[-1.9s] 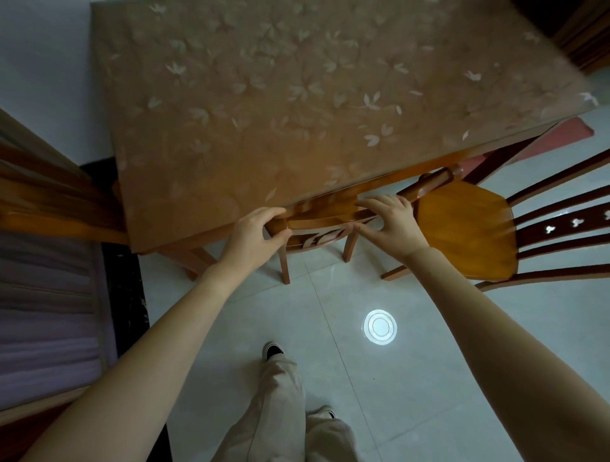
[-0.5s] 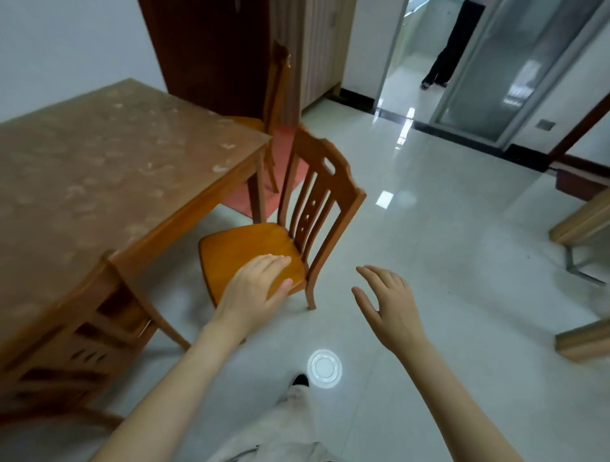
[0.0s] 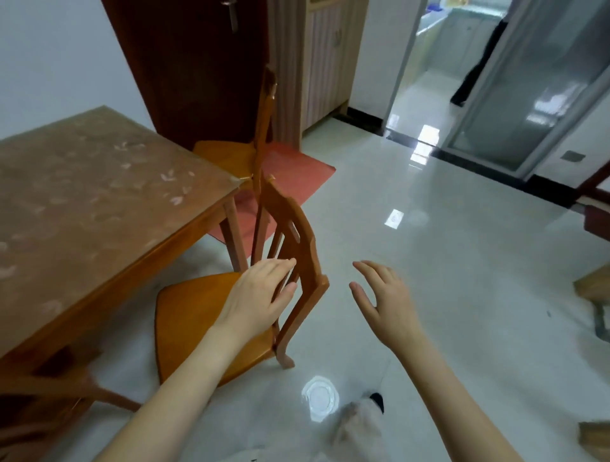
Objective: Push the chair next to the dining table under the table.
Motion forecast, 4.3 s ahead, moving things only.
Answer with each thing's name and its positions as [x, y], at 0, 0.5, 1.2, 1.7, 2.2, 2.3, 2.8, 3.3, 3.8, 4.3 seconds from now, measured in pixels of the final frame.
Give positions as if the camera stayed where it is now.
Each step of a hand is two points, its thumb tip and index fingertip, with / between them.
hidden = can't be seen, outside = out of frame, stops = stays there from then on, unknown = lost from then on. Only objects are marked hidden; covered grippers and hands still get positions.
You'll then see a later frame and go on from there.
wooden slat-back chair: [227, 291] [227, 291] [227, 291] [239, 305] [243, 305] [243, 304] [237, 303] [224, 296] [208, 288] [199, 290]
left hand: [295, 281]/[295, 258] [321, 226]/[307, 217] [308, 200]/[289, 210] [303, 189]/[293, 200] [295, 204]/[296, 222] [295, 204]/[299, 223] [289, 205]/[289, 227] [273, 211]/[267, 228] [250, 218]/[247, 229] [229, 228]/[218, 243]
right hand: [353, 281]/[354, 266] [353, 206]/[339, 198] [304, 187]/[279, 183] [291, 187]/[279, 189] [286, 190]/[274, 195] [285, 190]/[272, 195] [280, 194]/[269, 195] [271, 197]/[263, 196] [259, 207]/[255, 200] [242, 216]/[241, 210]

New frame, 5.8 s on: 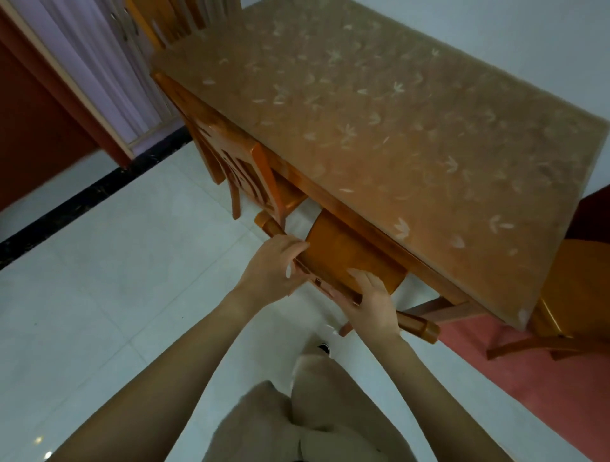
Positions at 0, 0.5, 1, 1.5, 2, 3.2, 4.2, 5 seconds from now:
wooden slat-back chair: [338, 267] [331, 266] [332, 265] [342, 258] [348, 240] [375, 249] stops
left hand: [312, 275]/[307, 243] [304, 278]/[308, 254] [313, 270]/[306, 254] [325, 255]/[316, 242] [330, 222]/[323, 211] [349, 223]/[361, 213] outside outside
right hand: [334, 291]/[345, 273] [337, 291]/[357, 298] [340, 287]/[358, 289] [354, 274]/[369, 276] [354, 240]/[370, 243] [396, 259]/[414, 251] outside outside

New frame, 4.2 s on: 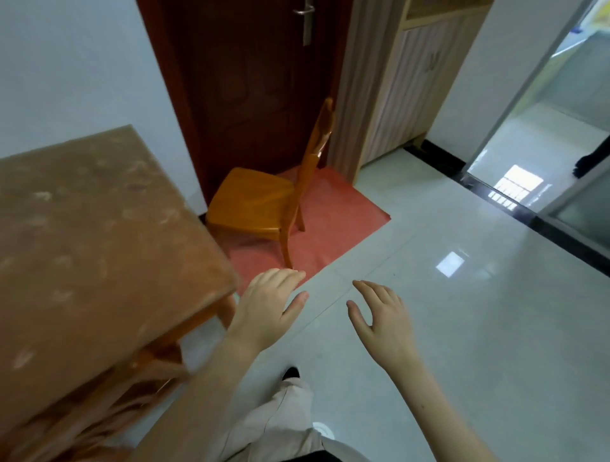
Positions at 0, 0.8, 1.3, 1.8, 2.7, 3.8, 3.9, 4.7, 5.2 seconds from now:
wooden slat-back chair: [272, 202] [272, 202] [272, 202] [272, 202] [270, 202] [275, 207] [273, 207] [253, 220] [245, 225]
left hand: [304, 291]/[302, 277] [347, 115]/[340, 117] [323, 95]/[314, 101] [305, 96]/[295, 103] [332, 123]/[324, 138] [342, 132]/[336, 145] [341, 130]/[336, 144] [317, 121]/[319, 135] [303, 118]/[308, 133]
right hand: [351, 302]/[353, 285] [377, 122]/[374, 120] [341, 93]/[335, 92] [316, 92]/[307, 94] [333, 119]/[325, 124] [343, 124]/[336, 127] [341, 124]/[334, 126] [311, 112]/[302, 118] [295, 112]/[286, 120]

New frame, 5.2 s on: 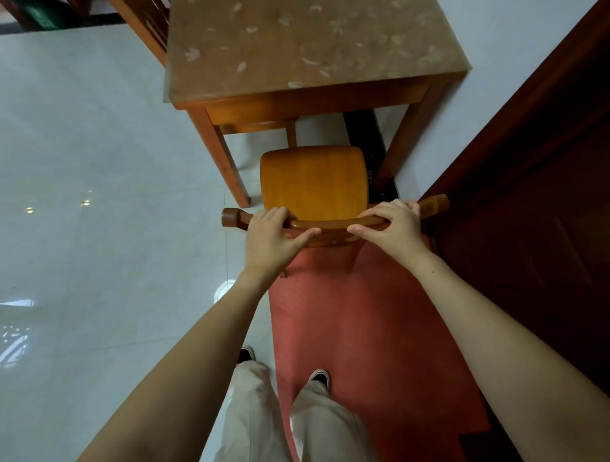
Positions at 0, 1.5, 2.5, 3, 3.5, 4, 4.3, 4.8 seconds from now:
wooden slat-back chair: [317, 208] [300, 171] [338, 144] [361, 141] [366, 136] [365, 138] [366, 140] [364, 144]
left hand: [319, 226]/[292, 230] [283, 169]/[265, 170] [334, 135]/[313, 140] [368, 129]/[345, 134] [365, 121]/[342, 129] [367, 119]/[344, 130] [368, 120]/[342, 132] [376, 104]/[363, 94]
right hand: [350, 223]/[358, 218] [332, 175]/[347, 175] [380, 135]/[390, 140] [413, 121]/[417, 126] [407, 119]/[413, 122] [410, 118]/[416, 121] [411, 119]/[415, 122] [430, 94]/[424, 86]

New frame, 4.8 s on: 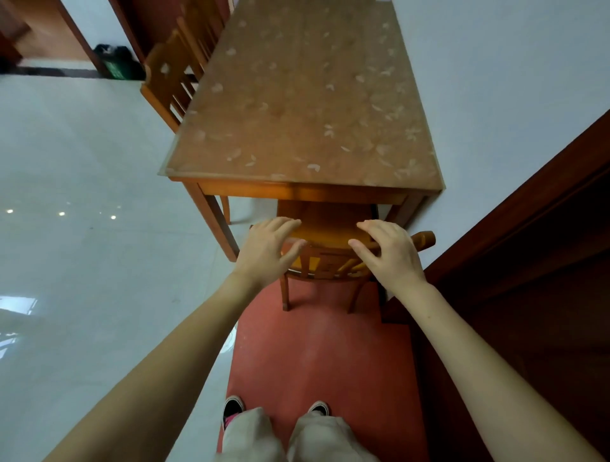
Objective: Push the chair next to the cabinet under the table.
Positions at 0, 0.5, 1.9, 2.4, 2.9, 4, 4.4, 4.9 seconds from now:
left hand: [304, 238]/[299, 223] [237, 325]/[234, 304] outside outside outside outside outside outside
right hand: [353, 239]/[358, 225] [278, 310]/[282, 287] outside outside outside outside outside outside

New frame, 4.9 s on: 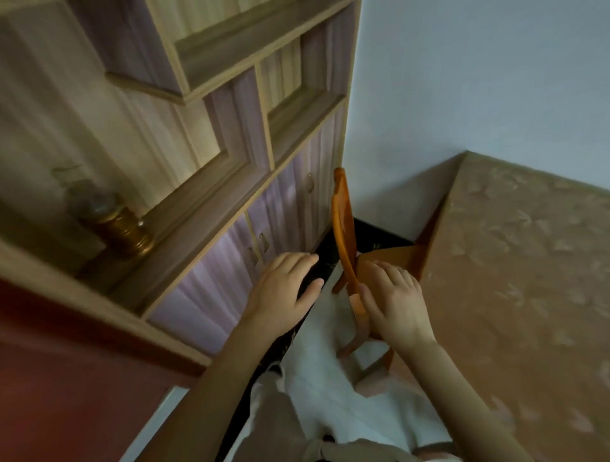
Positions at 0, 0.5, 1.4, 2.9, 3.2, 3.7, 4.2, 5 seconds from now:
wooden slat-back chair: [367, 262] [367, 262] [360, 247] [374, 219] [383, 211] [385, 206] [386, 205] [397, 197]
left hand: [319, 278]/[317, 256] [334, 213]/[342, 199] [336, 238]/[340, 216] [357, 198]/[356, 172] [364, 185]/[367, 161] [368, 177]/[372, 155] [370, 177]/[372, 154] [384, 165]/[389, 144]
right hand: [364, 285]/[366, 268] [344, 231]/[361, 216] [340, 261]/[346, 248] [352, 223]/[360, 215] [357, 211]/[366, 201] [360, 200]/[368, 191] [360, 199]/[369, 191] [373, 185]/[382, 176]

